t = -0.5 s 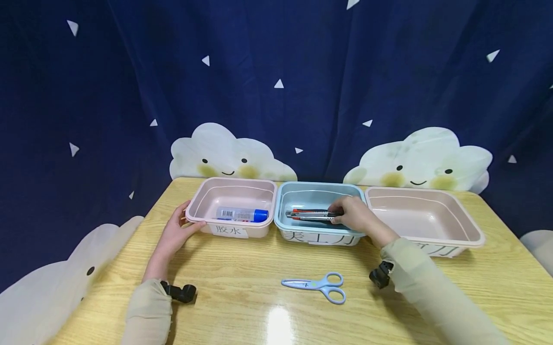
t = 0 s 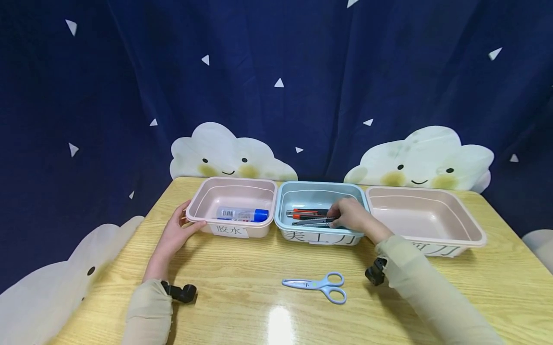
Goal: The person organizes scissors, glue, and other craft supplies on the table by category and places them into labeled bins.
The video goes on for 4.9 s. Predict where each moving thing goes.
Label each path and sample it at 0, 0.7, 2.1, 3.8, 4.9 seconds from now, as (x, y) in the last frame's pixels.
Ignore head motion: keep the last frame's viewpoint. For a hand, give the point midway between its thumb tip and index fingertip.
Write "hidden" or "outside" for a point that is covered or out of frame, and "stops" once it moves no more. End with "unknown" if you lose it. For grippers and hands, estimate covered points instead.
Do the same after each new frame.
light blue scissors: (318, 286) (318, 286) (318, 286) (318, 286) (333, 274)
left hand: (200, 210) (200, 210) (207, 209) (308, 281) (321, 271)
right hand: (332, 221) (332, 222) (404, 210) (464, 223) unknown

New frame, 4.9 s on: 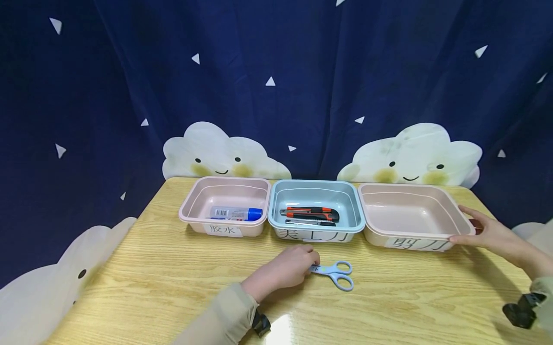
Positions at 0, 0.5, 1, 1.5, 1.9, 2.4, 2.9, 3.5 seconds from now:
light blue scissors: (327, 271) (358, 261) (400, 249) (417, 223) (426, 209) (417, 210) (401, 215) (396, 226)
left hand: (314, 268) (344, 260) (381, 247) (397, 223) (409, 213) (402, 211) (391, 215) (391, 216)

